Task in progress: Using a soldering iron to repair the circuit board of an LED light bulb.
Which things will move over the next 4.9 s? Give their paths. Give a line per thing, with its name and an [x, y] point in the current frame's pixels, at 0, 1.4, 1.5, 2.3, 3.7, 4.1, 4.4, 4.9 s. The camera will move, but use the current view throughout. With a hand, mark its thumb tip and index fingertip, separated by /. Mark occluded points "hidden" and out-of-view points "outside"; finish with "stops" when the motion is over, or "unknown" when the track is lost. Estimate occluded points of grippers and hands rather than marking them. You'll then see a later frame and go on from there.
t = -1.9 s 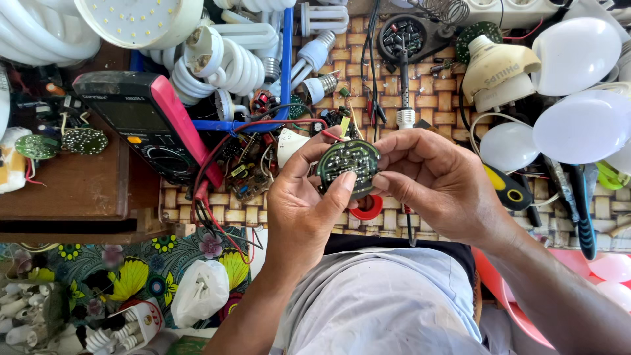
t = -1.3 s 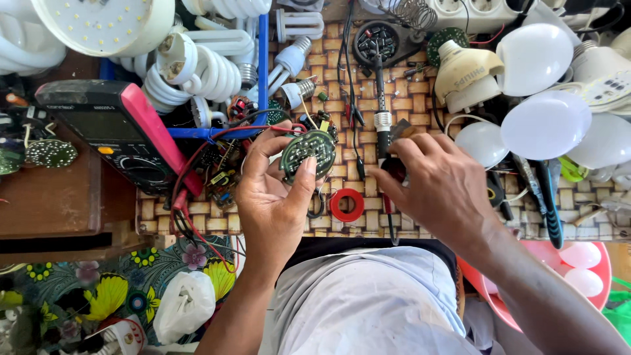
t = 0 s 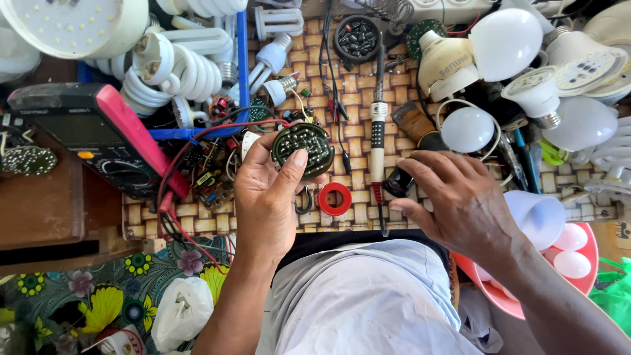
round green circuit board with teal capacitor: [303, 151] [294, 152] [292, 151] [281, 160] [292, 166] stops
soldering iron: [379, 111] [432, 145] [406, 161] [394, 179] [405, 182] [411, 186] stops
black lamp socket: [398, 182] [416, 224] stops
left hand: [300, 154]/[296, 138] [297, 161]/[284, 140] [294, 160]/[282, 138] [283, 165]/[276, 143] [293, 170]/[292, 153] [295, 171]/[289, 149] stops
right hand: [392, 205]/[402, 164] [443, 187]/[420, 152] [431, 187]/[426, 154] [416, 190]/[420, 173] [419, 194]/[425, 175] [427, 197]/[433, 177] stops

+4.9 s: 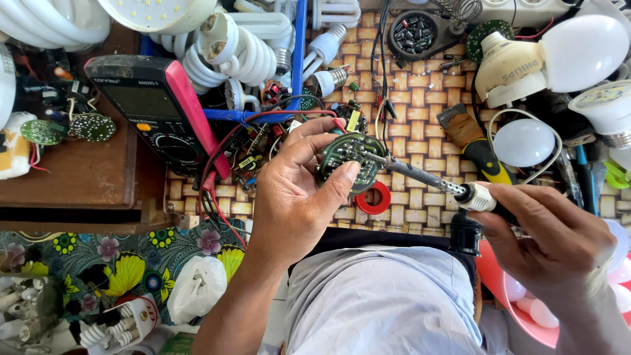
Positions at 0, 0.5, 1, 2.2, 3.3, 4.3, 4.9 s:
round green circuit board with teal capacitor: [351, 163] [349, 168] [348, 169] [342, 168] [321, 154] [313, 156] [295, 143]
soldering iron: [476, 197] [471, 196] [468, 198] [462, 199] [454, 135] [432, 118] [432, 118]
round circuit board with yellow transformer and black capacitors: [350, 118] [350, 118] [350, 118] [350, 118] [350, 118] [347, 129] [370, 143]
left hand: [352, 168]/[346, 142] [352, 177]/[346, 150] [348, 177]/[340, 149] [345, 177]/[334, 151] [320, 162]/[307, 138] [313, 160]/[310, 139] [294, 150]/[286, 133]
right hand: [477, 211]/[487, 189] [472, 209]/[490, 190] [467, 208]/[483, 191] [462, 215]/[480, 193] [455, 152]/[464, 141] [352, 151]/[348, 115] [365, 174]/[380, 128]

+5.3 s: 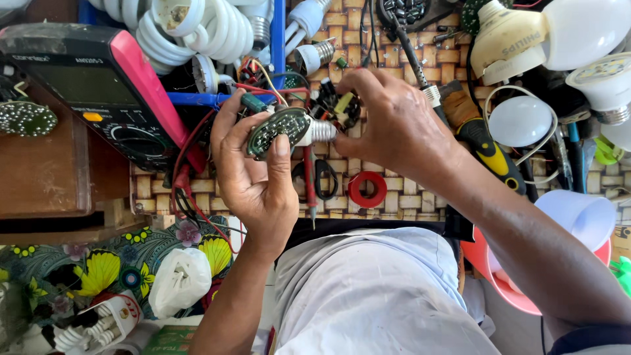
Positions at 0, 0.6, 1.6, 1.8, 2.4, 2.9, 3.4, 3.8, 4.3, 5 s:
round green circuit board with teal capacitor: [278, 133] [233, 125] [398, 158] [392, 150] [401, 145] [385, 139] [346, 143] [286, 149] [282, 140] [290, 133]
soldering iron: [431, 96] [431, 96] [436, 91] [443, 79] [433, 89] stops
red solder spool: [367, 189] [367, 189] [367, 189] [367, 189] [367, 189] [367, 189] [367, 189] [405, 154] [414, 151] [433, 144]
scraper with yellow and black handle: [485, 148] [485, 148] [485, 148] [485, 148] [518, 140] [517, 164] [507, 156] stops
left hand: [277, 139]/[267, 120] [233, 133]/[202, 96] [399, 164]/[389, 143] [392, 156]/[382, 135] [399, 150]/[395, 129] [385, 145]/[376, 125] [346, 149]/[334, 131] [286, 157]/[269, 137] [283, 146]/[269, 127] [292, 140]/[279, 119]
right hand: [339, 141]/[343, 84] [336, 130]/[329, 75] [476, 158]/[488, 156] [474, 164]/[486, 140] [508, 161]/[525, 134] [486, 170]/[497, 164] [387, 199]/[390, 165] [392, 170]/[398, 133] [325, 135]/[324, 63] [358, 84]/[347, 68]

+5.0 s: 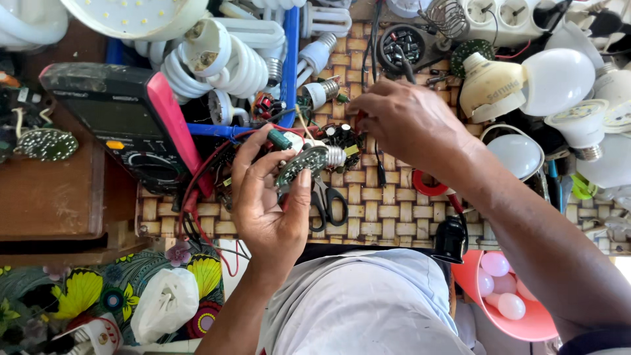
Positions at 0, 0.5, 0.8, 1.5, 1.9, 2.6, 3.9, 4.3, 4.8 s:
round green circuit board with teal capacitor: [301, 167] [273, 175] [260, 185] [271, 192] [255, 193] [245, 210] [261, 214] [264, 213] [228, 211]
round circuit board with yellow transformer and black capacitors: [343, 144] [338, 156] [351, 156] [330, 30] [338, 46] stops
small white LED bulb without dome: [314, 151] [314, 151] [314, 151] [314, 151] [314, 151] [340, 170] [334, 151] [328, 174] [341, 140]
left hand: [302, 173]/[291, 153] [272, 176]/[264, 161] [260, 190]/[242, 162] [302, 178]/[269, 179] [246, 187]/[252, 178] [221, 204]/[238, 196] [242, 207]/[263, 187] [236, 193]/[301, 168] [195, 194]/[256, 172]
right hand: [359, 120]/[349, 104] [337, 186]/[325, 125] [346, 191]/[335, 122] [316, 50]/[340, 12] [342, 80]/[348, 38] [315, 139]/[312, 113] [330, 182]/[324, 122] [327, 198]/[316, 150] [326, 170]/[340, 112]

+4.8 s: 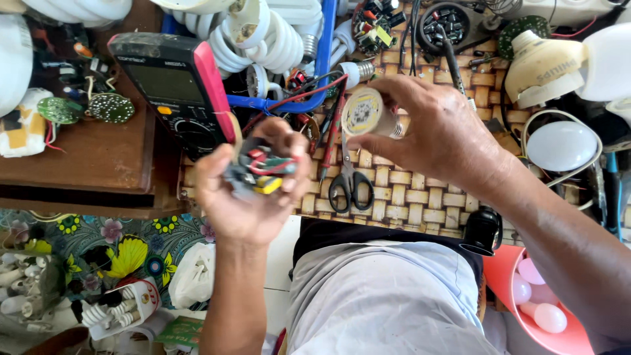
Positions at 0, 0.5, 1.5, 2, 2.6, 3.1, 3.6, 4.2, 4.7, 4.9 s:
round green circuit board with teal capacitor: [255, 170] [220, 179] [297, 199] [317, 185] [356, 176] [346, 168] [362, 156] [432, 137] [401, 148] [401, 149]
small white LED bulb without dome: [369, 113] [363, 123] [365, 135] [411, 113] [411, 113] [411, 113] [538, 91] [599, 110] [590, 106] [585, 115]
red solder spool: [463, 165] [463, 165] [463, 165] [463, 165] [561, 133] [574, 145] stops
left hand: [227, 151]/[283, 136] [185, 165]/[237, 144] [277, 185]/[319, 165] [300, 163]/[363, 153] [348, 152]/[390, 141] [334, 140]/[376, 135] [357, 116]/[375, 136] [430, 91]/[461, 110] [386, 111]/[420, 121] [384, 108]/[424, 125]
right hand: [352, 146]/[370, 88] [348, 146]/[361, 95] [378, 154]/[374, 114] [445, 119]/[438, 107] [535, 151]/[547, 101] [396, 141]/[414, 83] [515, 127]/[542, 55] [563, 132]/[569, 121] [561, 122]/[610, 105] [550, 125]/[597, 114]

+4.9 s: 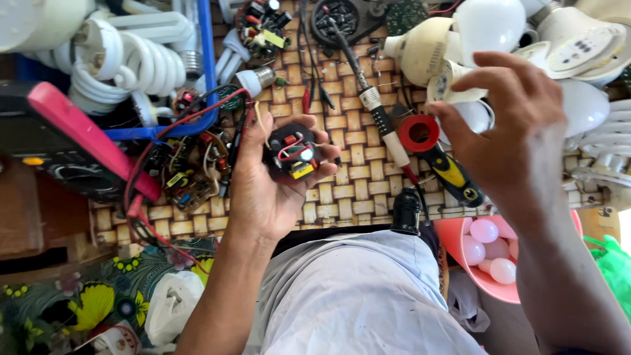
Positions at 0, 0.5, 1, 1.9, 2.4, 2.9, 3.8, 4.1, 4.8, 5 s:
round green circuit board with teal capacitor: [293, 152] [310, 161] [327, 163] [354, 172] [354, 173] [350, 169] [240, 151] [217, 157] [147, 191] [109, 200]
left hand: [264, 114]/[311, 123] [287, 123]/[327, 128] [288, 120]/[331, 126] [342, 182]/[337, 153] [331, 182]/[333, 156] [329, 181]/[329, 154] [222, 157]/[221, 133] [199, 162]/[193, 142] [123, 201]/[107, 174] [80, 212]/[76, 185]
right hand: [430, 102]/[462, 85] [335, 167]/[346, 156] [365, 170]/[361, 163] [381, 161]/[377, 145] [380, 154]/[363, 135] [372, 148]/[357, 133] [367, 142]/[361, 130] [342, 135]/[341, 129] [346, 94]/[345, 88] [309, 91]/[306, 83]

